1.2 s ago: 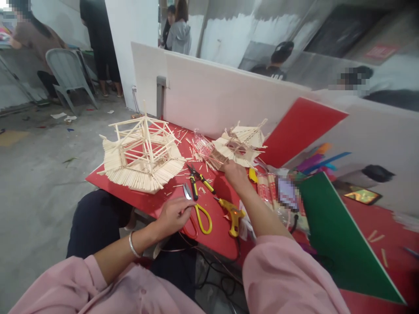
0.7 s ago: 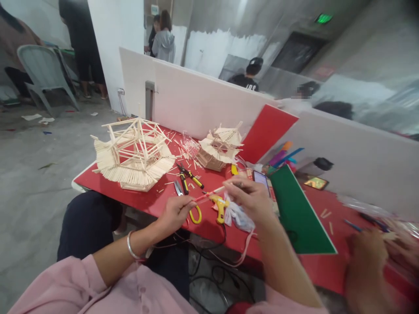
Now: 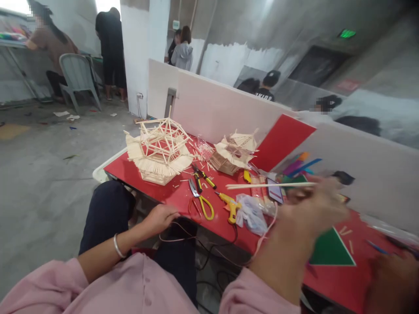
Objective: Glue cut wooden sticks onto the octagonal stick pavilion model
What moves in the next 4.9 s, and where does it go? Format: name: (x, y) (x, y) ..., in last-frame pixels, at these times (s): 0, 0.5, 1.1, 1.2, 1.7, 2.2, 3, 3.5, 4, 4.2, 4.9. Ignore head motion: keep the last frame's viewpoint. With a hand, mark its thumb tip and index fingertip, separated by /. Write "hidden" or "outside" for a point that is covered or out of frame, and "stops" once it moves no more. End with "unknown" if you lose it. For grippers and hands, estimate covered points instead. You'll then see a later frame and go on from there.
long wooden stick: (270, 187) (197, 198) (176, 189) (176, 185) (187, 191) (172, 172) (159, 145) (160, 144) (165, 143) (165, 145) (166, 146)
long wooden stick: (270, 184) (198, 196) (195, 182) (194, 176) hidden hidden hidden hidden hidden hidden hidden
left hand: (178, 215)/(175, 224) (194, 202)/(193, 206) (174, 193)/(173, 201) (174, 191)/(174, 197) (180, 197)/(176, 207) (145, 158)/(146, 164) (146, 142)/(148, 142) (147, 140)/(150, 139) (148, 140)/(153, 141) (148, 141)/(152, 142) (156, 142)/(158, 138)
right hand: (320, 173)/(285, 176) (205, 189)/(198, 193) (203, 165)/(201, 170) (198, 161)/(199, 162) (187, 189)/(186, 190) (200, 173)/(206, 166) (172, 149)/(171, 146) (171, 149)/(169, 145) (177, 149)/(174, 142) (176, 149)/(175, 146) (175, 149)/(175, 149)

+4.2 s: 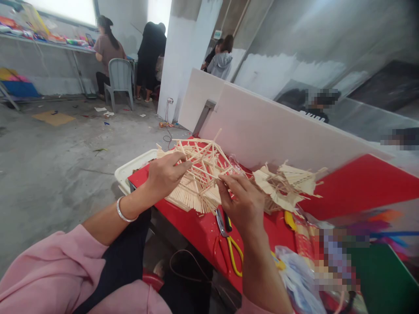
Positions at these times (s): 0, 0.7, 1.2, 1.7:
long wooden stick: (206, 173) (207, 175) (225, 191) (241, 237)
left hand: (186, 164)/(190, 165) (197, 168)/(200, 165) (222, 190)/(215, 192) (220, 234)/(217, 239)
right hand: (220, 182)/(219, 176) (218, 181)/(217, 179) (229, 196)/(225, 193) (245, 264)/(245, 252)

